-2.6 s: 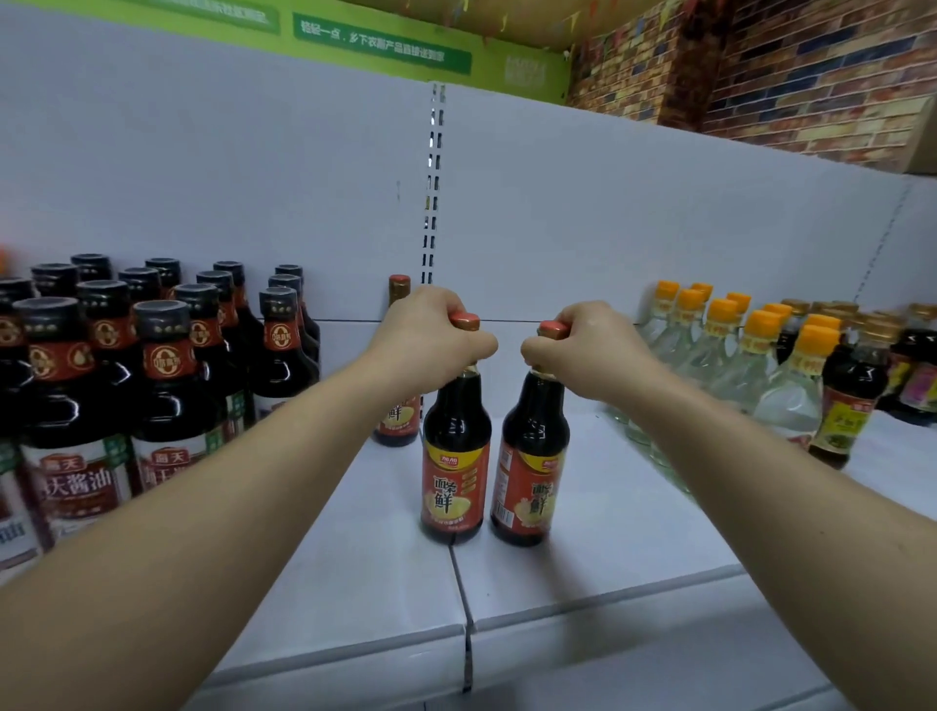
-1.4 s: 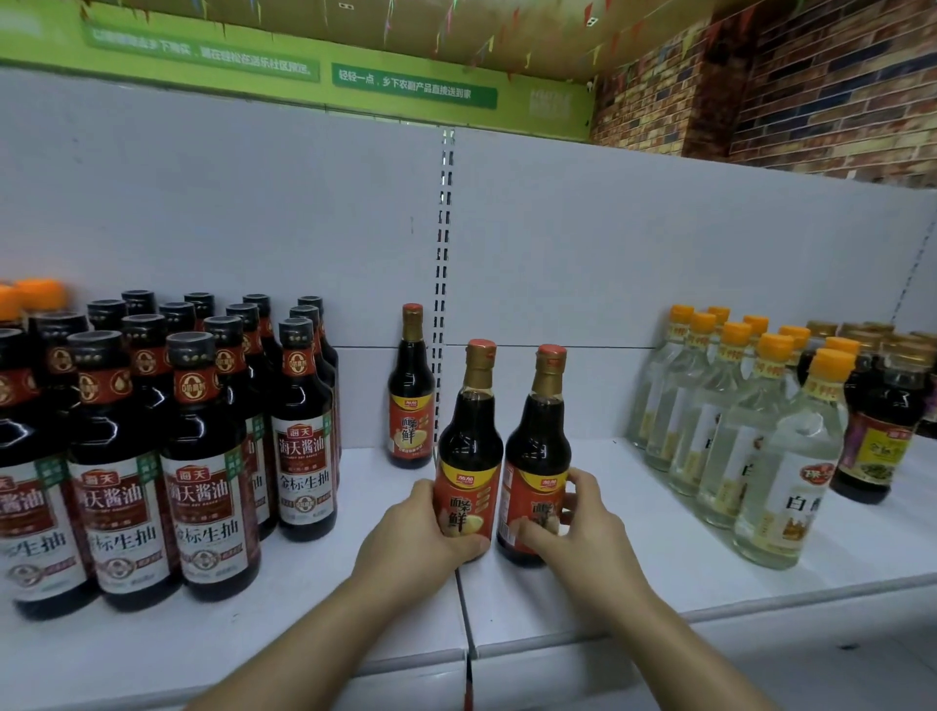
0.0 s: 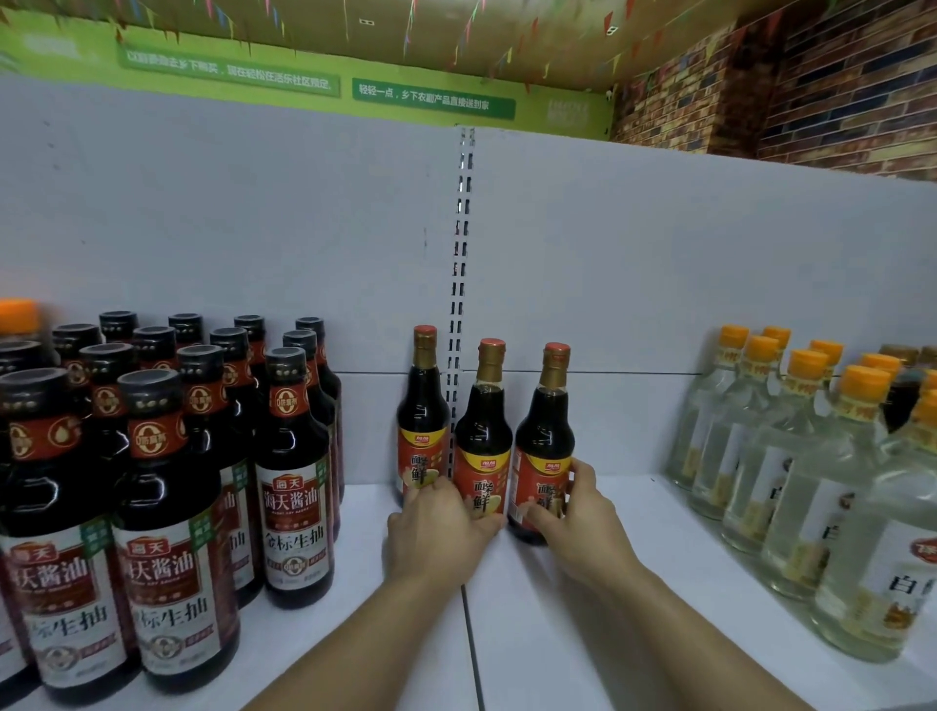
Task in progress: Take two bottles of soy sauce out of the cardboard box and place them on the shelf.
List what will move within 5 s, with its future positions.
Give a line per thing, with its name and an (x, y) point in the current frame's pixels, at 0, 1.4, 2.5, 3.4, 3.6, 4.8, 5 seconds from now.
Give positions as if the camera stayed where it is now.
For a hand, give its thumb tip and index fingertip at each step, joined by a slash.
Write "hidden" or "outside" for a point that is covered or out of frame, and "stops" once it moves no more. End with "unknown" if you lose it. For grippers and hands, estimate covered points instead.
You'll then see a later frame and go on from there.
red-capped soy sauce bottle: (483, 437) (479, 418) (475, 425) (475, 425) (475, 425) hidden hidden
red-capped soy sauce bottle: (543, 447) (529, 421) (526, 423) (526, 423) (526, 423) hidden hidden
left hand: (506, 510)/(457, 499) (498, 482)/(454, 494) (500, 504)/(464, 503) (675, 549)/(649, 557) (794, 629)/(772, 643) unknown
right hand: (524, 505)/(558, 460) (509, 471)/(538, 439) (526, 491)/(566, 466) (791, 596)/(797, 593) outside unknown

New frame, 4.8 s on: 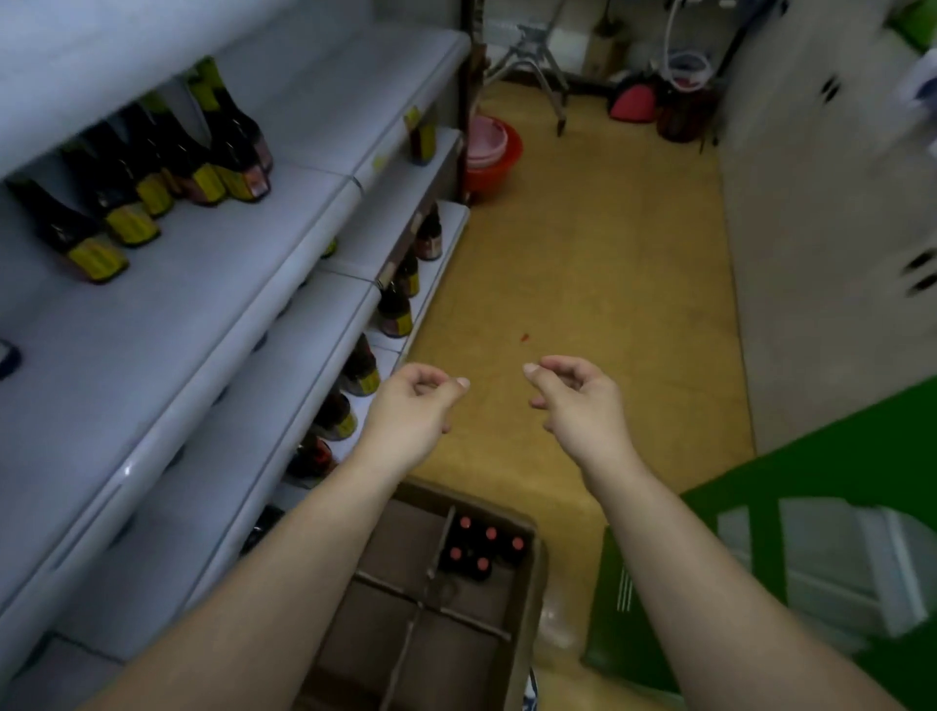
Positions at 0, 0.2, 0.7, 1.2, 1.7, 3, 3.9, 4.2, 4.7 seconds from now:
left hand: (464, 373)/(452, 386) (480, 412)/(468, 421) (463, 506)/(457, 509) (461, 550)/(456, 549) (465, 566)/(458, 544) (462, 552)/(459, 546) (464, 546)/(461, 539) (464, 544)/(462, 536) (464, 540)/(461, 530)
right hand: (529, 360)/(536, 361) (531, 405)/(540, 405) (497, 506)/(503, 505) (484, 557)/(490, 554) (476, 569)/(481, 553) (479, 562)/(484, 554) (476, 559)/(480, 550) stops

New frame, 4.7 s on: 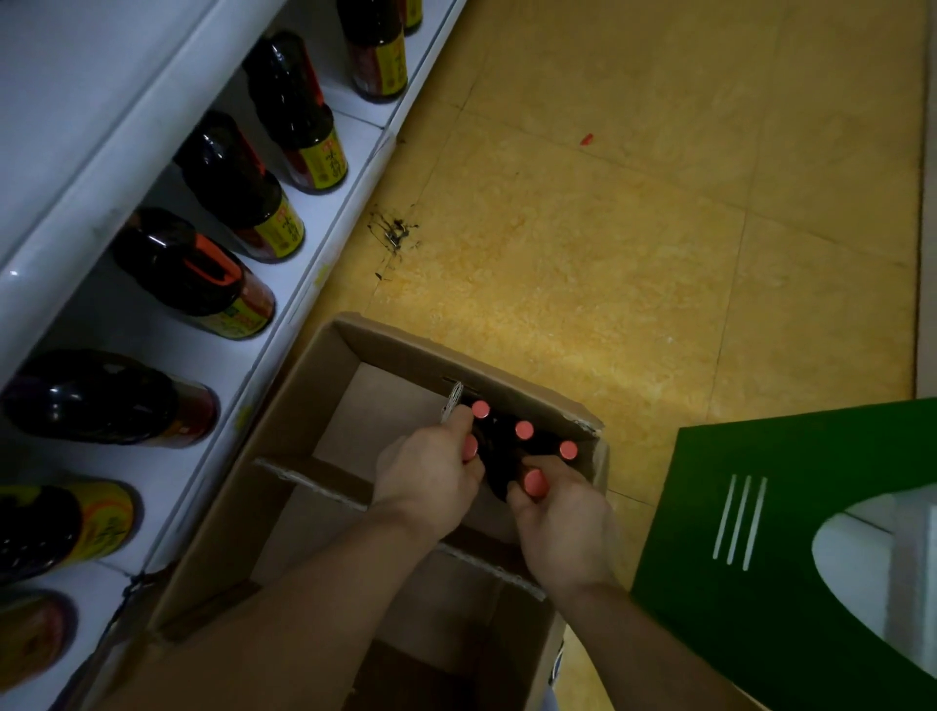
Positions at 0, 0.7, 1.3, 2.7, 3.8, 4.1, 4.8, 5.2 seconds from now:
red-capped soy sauce bottle: (471, 449) (461, 460) (415, 555) hidden hidden hidden hidden hidden
red-capped soy sauce bottle: (524, 478) (549, 488) (620, 607) hidden hidden hidden hidden hidden
left hand: (482, 446)/(477, 427) (480, 459)/(468, 448) (435, 562)/(392, 557) unknown
right hand: (513, 480)/(520, 457) (529, 481)/(528, 452) (566, 541)/(564, 487) unknown

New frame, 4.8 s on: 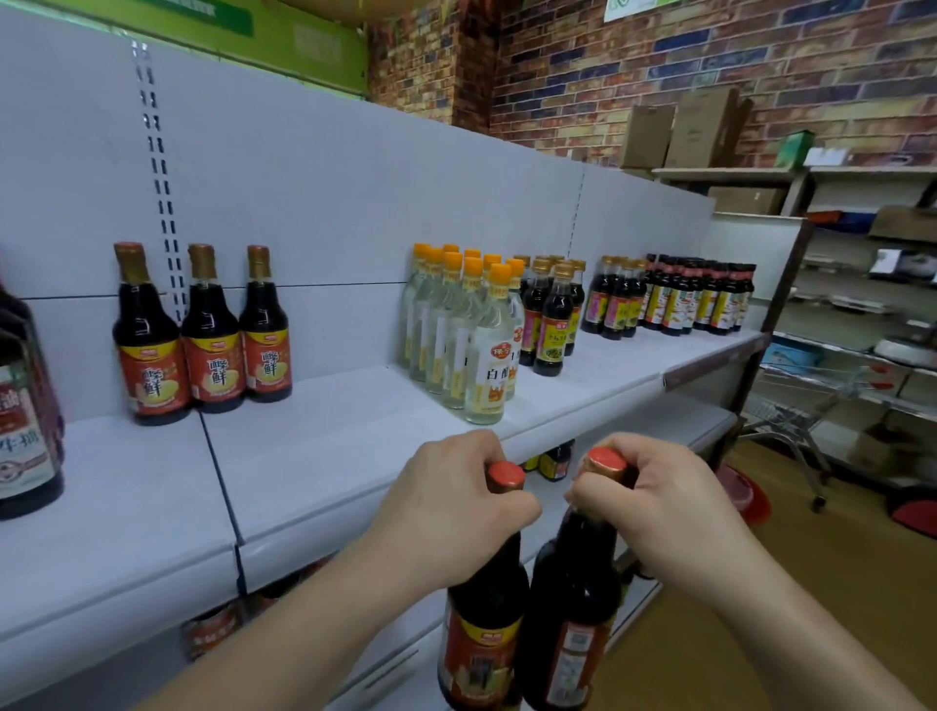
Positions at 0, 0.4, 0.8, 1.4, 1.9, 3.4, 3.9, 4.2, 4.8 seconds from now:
red-capped soy sauce bottle: (486, 608) (435, 540) (401, 508) (292, 471) (193, 428) (159, 417) (168, 420) (168, 418) (156, 411)
red-capped soy sauce bottle: (571, 604) (514, 527) (482, 495) (387, 447) (291, 410) (251, 405) (259, 410) (257, 405) (250, 398)
left hand: (519, 497)/(492, 491) (462, 437)/(439, 437) (418, 396)/(395, 395) (311, 323)/(289, 326) (218, 293)/(194, 298) (153, 387)/(108, 365) (216, 491)/(158, 445) (216, 485)/(153, 449) (201, 482)/(136, 462)
right hand: (570, 485)/(598, 492) (508, 418)/(533, 423) (460, 387)/(488, 395) (348, 314)/(368, 327) (251, 287)/(274, 302) (246, 367)/(270, 345) (275, 492)/(265, 442) (244, 491)/(270, 428) (226, 482)/(268, 424)

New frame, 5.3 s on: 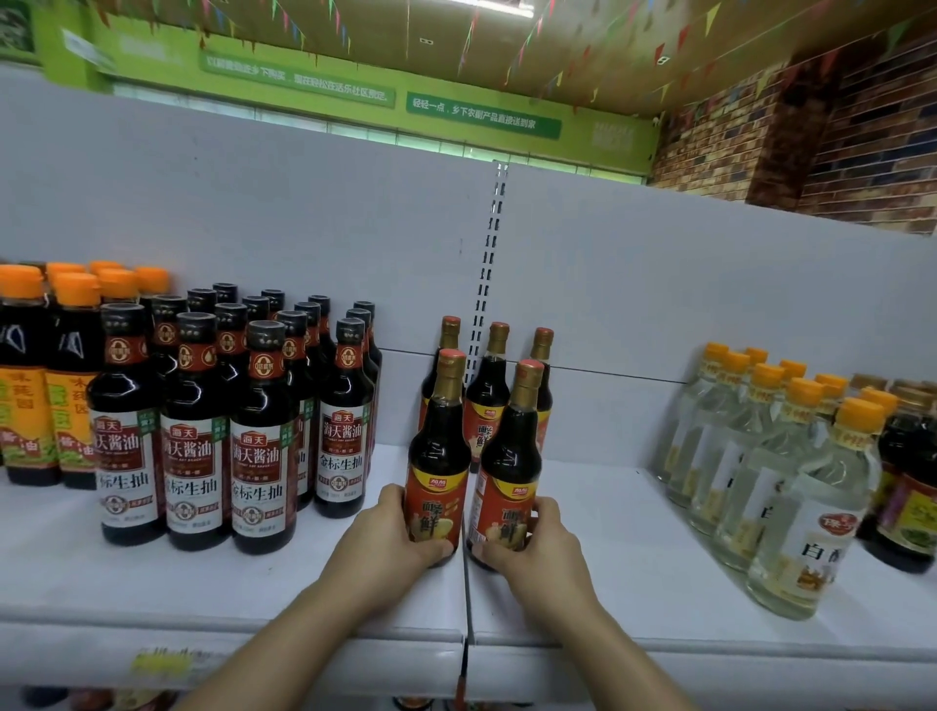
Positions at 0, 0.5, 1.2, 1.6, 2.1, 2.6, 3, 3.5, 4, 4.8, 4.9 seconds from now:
red-capped soy sauce bottle: (438, 463) (440, 446) (440, 433) (442, 428) (443, 422) stops
red-capped soy sauce bottle: (509, 472) (505, 454) (501, 440) (499, 433) (495, 426) (494, 422) stops
left hand: (455, 543)/(419, 498) (455, 519)/(422, 482) (454, 504)/(423, 470) (452, 496)/(423, 466) (453, 488)/(427, 459) (452, 480)/(426, 456) (451, 478)/(425, 454) (453, 478)/(428, 455) (444, 466)/(410, 449) (663, 559)/(646, 540) (714, 587)/(695, 567)
right hand: (473, 545)/(516, 507) (470, 520)/(511, 489) (467, 500)/(506, 477) (465, 493)/(503, 471) (464, 484)/(500, 460) (463, 477)/(499, 455) (461, 474)/(497, 453) (458, 480)/(494, 453) (493, 468)/(522, 465) (711, 561)/(714, 570) (770, 596)/(771, 606)

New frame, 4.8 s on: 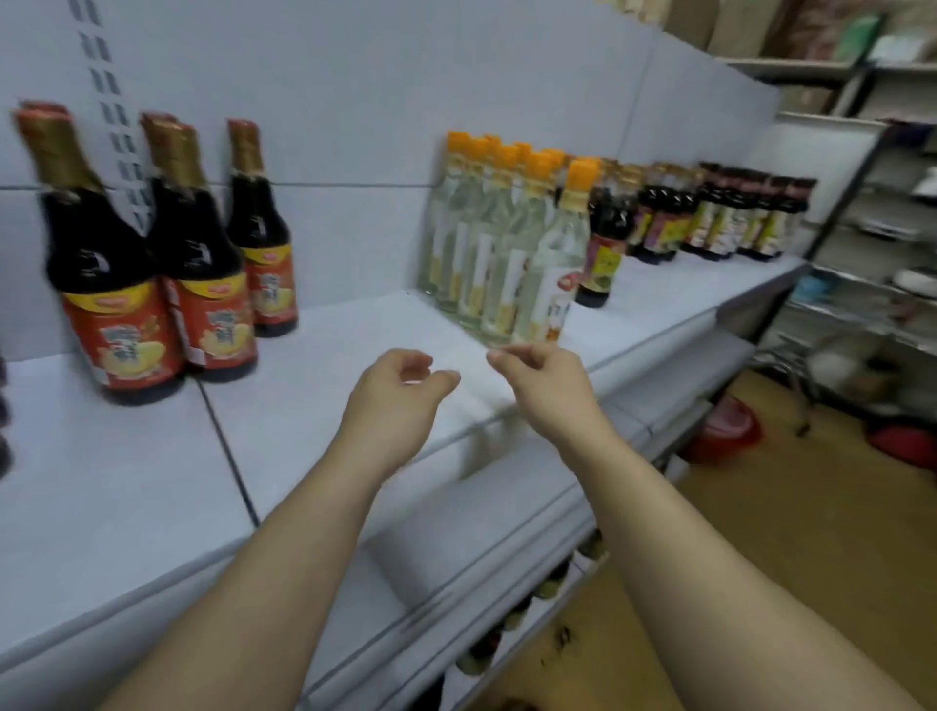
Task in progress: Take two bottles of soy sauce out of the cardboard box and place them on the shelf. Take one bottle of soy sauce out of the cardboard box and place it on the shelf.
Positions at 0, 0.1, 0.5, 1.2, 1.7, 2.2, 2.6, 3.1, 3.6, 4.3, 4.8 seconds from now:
left hand: (451, 364)/(432, 353) (497, 370)/(479, 360) (676, 451)/(654, 437) (901, 661)/(869, 636) outside outside outside outside outside outside outside
right hand: (490, 350)/(493, 356) (537, 360)/(537, 367) (711, 432)/(705, 437) outside outside outside outside outside outside outside outside

